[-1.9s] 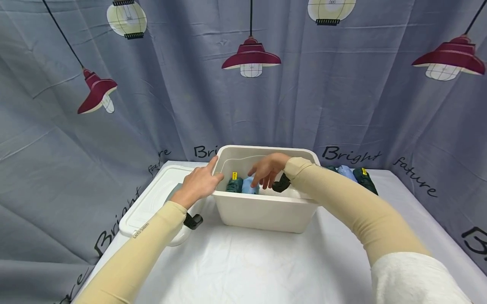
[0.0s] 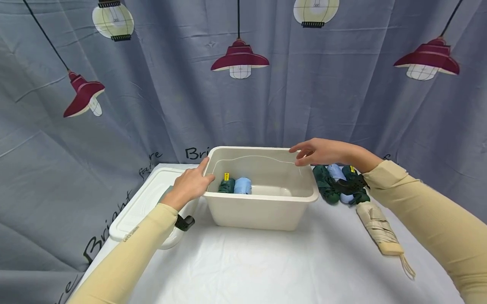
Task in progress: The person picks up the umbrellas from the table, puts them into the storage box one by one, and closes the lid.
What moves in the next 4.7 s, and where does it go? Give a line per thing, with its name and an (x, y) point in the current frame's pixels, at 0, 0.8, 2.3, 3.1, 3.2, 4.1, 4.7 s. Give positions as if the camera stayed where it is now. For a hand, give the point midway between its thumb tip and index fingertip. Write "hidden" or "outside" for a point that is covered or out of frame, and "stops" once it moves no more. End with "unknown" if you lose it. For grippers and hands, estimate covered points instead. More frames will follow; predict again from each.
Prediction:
right hand: (298, 159) (326, 165) (363, 199) (371, 209) stops

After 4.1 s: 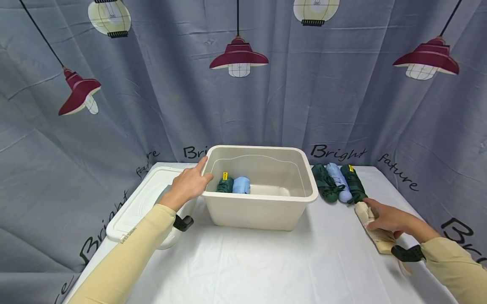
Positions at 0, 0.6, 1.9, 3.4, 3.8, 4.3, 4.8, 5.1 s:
beige folded umbrella: (375, 228) (374, 226) (352, 194) (314, 163) (300, 162) (284, 166) (273, 174) (268, 182)
right hand: (372, 213) (372, 211) (348, 180) (309, 149) (295, 150) (279, 155) (269, 173) (267, 180)

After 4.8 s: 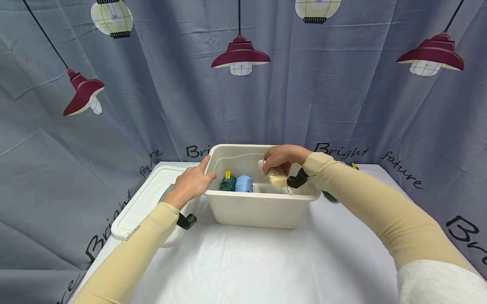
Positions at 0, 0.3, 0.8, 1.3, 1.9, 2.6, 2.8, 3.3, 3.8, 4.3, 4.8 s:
beige folded umbrella: (275, 173) (270, 181) (265, 185) (262, 187) stops
right hand: (271, 172) (269, 179) (266, 184) (264, 189) (266, 191) (266, 173) (269, 169) (282, 160) (302, 149) (323, 145) (338, 155)

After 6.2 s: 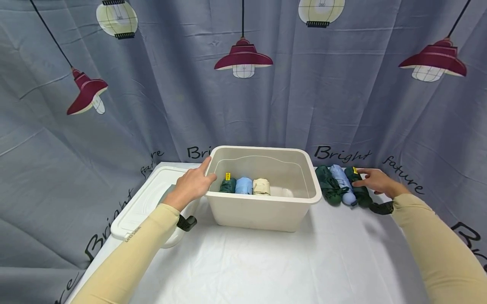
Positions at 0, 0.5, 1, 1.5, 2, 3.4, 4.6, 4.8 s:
dark green folded umbrella with yellow tag: (359, 187) (360, 188) (361, 188) (360, 187) (361, 184) (352, 165) (319, 159) (315, 157)
right hand: (362, 178) (361, 181) (364, 181) (364, 180) (368, 178) (358, 158) (322, 149) (317, 148)

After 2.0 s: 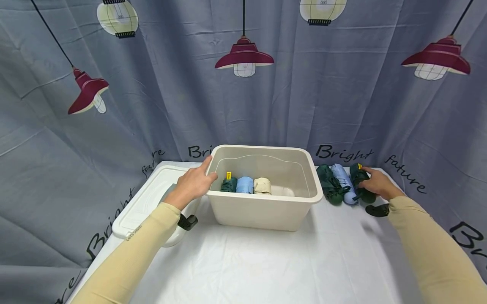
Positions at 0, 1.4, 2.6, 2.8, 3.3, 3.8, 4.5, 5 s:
dark green folded umbrella with yellow tag: (362, 183) (353, 164) (321, 158) (317, 156) (303, 162) (291, 168) (283, 176) (280, 185)
right hand: (370, 177) (359, 157) (323, 148) (318, 148) (301, 155) (288, 164) (279, 174) (282, 183)

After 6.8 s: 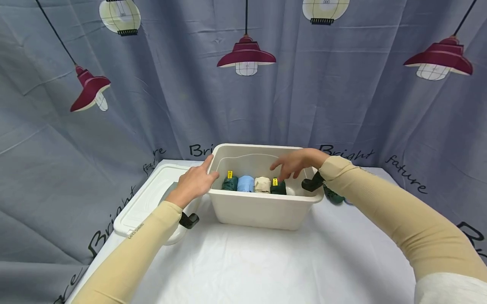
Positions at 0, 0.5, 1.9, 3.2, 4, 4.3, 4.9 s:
light blue folded umbrella: (347, 193) (347, 193) (347, 193) (347, 193) (348, 183) stops
right hand: (280, 176) (288, 161) (333, 149) (344, 166) (349, 173) stops

